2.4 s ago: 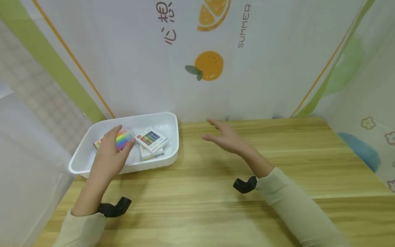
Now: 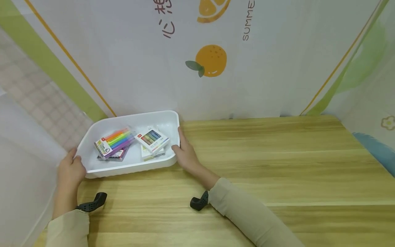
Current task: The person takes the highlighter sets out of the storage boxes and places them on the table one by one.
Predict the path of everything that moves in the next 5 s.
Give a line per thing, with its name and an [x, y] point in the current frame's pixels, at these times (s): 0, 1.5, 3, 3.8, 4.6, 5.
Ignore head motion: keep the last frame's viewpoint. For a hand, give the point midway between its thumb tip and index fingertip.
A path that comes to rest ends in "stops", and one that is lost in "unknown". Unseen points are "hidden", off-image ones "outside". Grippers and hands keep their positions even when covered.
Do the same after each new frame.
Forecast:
white plastic storage tray: [129, 143] [129, 144] [143, 143] [143, 142] [152, 143] [157, 143]
left hand: [69, 150] [70, 155] [85, 154] [85, 153] [95, 152] [100, 153]
right hand: [174, 136] [173, 135] [188, 136] [188, 137] [197, 137] [202, 137]

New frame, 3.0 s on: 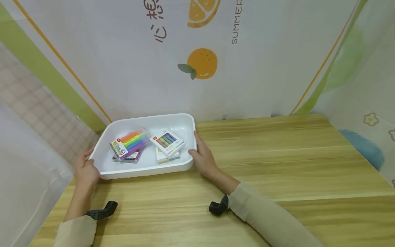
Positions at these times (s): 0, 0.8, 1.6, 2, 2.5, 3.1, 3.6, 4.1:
white plastic storage tray: [145, 145] [146, 145] [155, 145] [159, 146] [163, 146] [170, 146] [174, 146] [182, 147]
left hand: [87, 155] [87, 155] [97, 154] [102, 154] [107, 155] [115, 155] [119, 156] [126, 157]
right hand: [189, 140] [190, 140] [199, 140] [204, 141] [209, 141] [216, 142] [221, 142] [228, 144]

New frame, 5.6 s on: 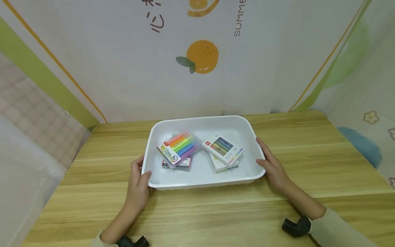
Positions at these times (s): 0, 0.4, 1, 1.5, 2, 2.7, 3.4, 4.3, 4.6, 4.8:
left hand: [143, 163] [144, 164] [144, 163] [140, 157] [141, 143] [148, 142] stops
right hand: [255, 148] [254, 149] [254, 149] [253, 148] [249, 138] [237, 128] [224, 137] [218, 144] stops

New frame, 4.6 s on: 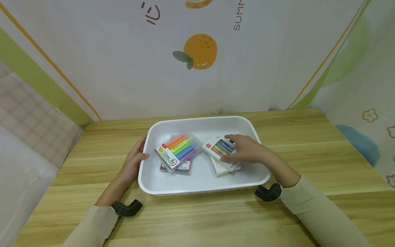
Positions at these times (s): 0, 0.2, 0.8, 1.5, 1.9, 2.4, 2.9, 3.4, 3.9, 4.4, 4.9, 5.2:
white windowed box of pastel highlighters: [223, 151] [223, 151] [224, 150] [225, 149] [225, 150] [225, 150] [227, 149] [235, 142] [246, 133] [256, 125] [262, 119] [267, 117]
right hand: [221, 147] [221, 148] [221, 147] [222, 145] [222, 143] [221, 142] [223, 140] [231, 134] [245, 123] [255, 115] [264, 109] [269, 107]

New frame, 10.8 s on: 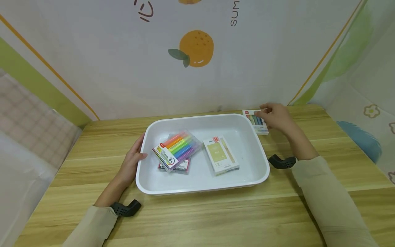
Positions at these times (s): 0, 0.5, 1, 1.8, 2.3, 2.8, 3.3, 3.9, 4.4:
right hand: [255, 110] [246, 113] [238, 123] [223, 139] [221, 142] [218, 147] [217, 150] [218, 155] [218, 151]

